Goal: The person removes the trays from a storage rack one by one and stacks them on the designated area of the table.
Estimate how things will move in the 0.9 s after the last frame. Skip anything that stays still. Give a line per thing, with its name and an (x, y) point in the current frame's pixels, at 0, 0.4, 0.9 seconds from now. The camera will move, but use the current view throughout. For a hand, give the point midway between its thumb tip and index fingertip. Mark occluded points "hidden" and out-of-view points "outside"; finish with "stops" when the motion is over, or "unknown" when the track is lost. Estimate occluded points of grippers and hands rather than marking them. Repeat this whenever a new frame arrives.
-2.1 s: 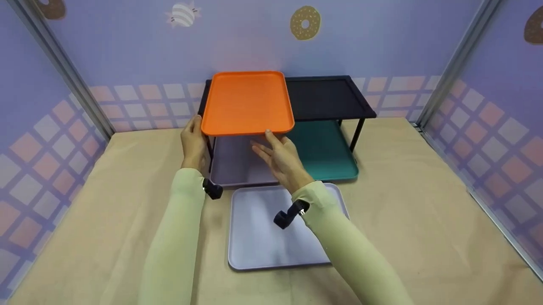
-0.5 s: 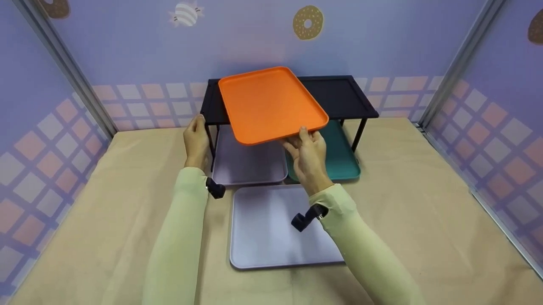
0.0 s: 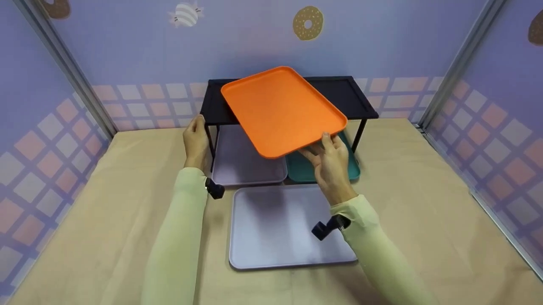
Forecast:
orange plastic tray: (283, 111) (289, 115) (296, 122)
right hand: (319, 124) (330, 128) (340, 134)

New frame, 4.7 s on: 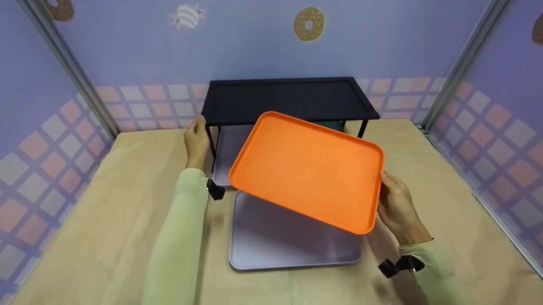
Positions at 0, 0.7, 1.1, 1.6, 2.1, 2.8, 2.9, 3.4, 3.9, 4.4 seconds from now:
orange plastic tray: (308, 171) (306, 183) (305, 190) (304, 197) (305, 202) (305, 209) (305, 209) (303, 215) (302, 220) (299, 222)
right hand: (372, 166) (367, 170) (364, 173) (360, 177) (357, 180) (353, 183) (353, 183) (349, 187) (346, 189) (344, 191)

